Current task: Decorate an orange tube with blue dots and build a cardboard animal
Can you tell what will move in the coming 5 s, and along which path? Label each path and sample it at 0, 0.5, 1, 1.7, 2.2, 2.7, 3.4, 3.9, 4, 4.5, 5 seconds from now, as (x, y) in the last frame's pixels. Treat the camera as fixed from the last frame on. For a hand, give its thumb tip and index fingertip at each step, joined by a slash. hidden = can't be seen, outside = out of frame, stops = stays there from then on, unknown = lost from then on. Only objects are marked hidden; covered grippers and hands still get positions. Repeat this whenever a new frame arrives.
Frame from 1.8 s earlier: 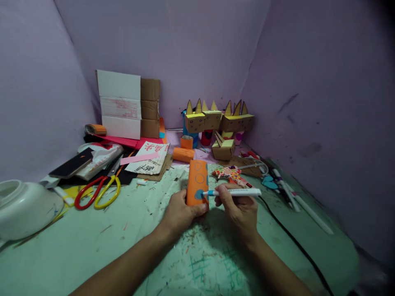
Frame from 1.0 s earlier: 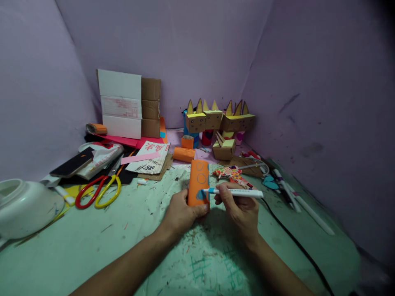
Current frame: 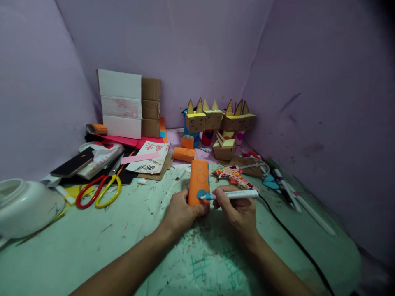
right hand: (216, 191)/(212, 197) (216, 190)/(212, 195) (217, 189)/(213, 195) (220, 186)/(216, 195) (217, 189)/(213, 197) (217, 189)/(214, 196) (219, 187)/(214, 193) (217, 190)/(213, 193) (216, 191)/(213, 194) (218, 187)/(214, 193) (221, 185)/(216, 193)

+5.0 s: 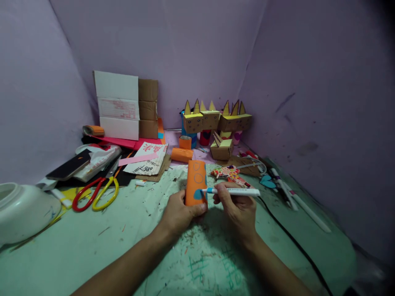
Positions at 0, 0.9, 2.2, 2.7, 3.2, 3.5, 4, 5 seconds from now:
orange tube with blue dots: (196, 184) (195, 184) (196, 184) (198, 189) (196, 198) (191, 193) (194, 196) (196, 198)
white marker with blue tip: (231, 192) (230, 193) (235, 182) (214, 163) (213, 166) (219, 163) (244, 182) (234, 190)
left hand: (209, 207)/(203, 198) (211, 205)/(202, 198) (213, 206)/(203, 193) (201, 195)/(202, 190) (190, 192)/(204, 193) (187, 184)/(199, 188) (198, 201)/(198, 190) (203, 201)/(203, 188)
right hand: (218, 185)/(214, 193) (218, 186)/(214, 194) (224, 173)/(222, 168) (199, 159)/(200, 154) (201, 165)/(200, 160) (209, 159)/(211, 155) (231, 176)/(222, 177) (216, 185)/(214, 190)

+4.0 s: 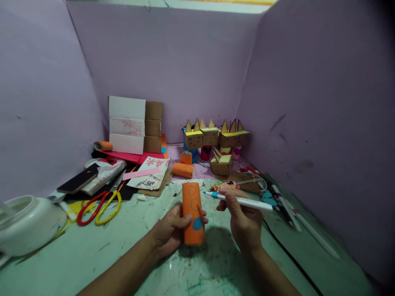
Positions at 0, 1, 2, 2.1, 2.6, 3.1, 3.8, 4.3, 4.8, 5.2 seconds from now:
white marker with blue tip: (239, 201) (231, 207) (228, 205) (226, 207) (227, 206) (225, 207) (230, 204) (230, 203) (229, 204) (227, 206)
right hand: (226, 194)/(219, 194) (213, 202)/(212, 207) (212, 201)/(211, 205) (210, 202)/(210, 207) (211, 202)/(210, 208) (209, 202)/(208, 206) (213, 197)/(212, 204) (214, 197)/(213, 204) (214, 197)/(212, 205) (211, 200)/(210, 208)

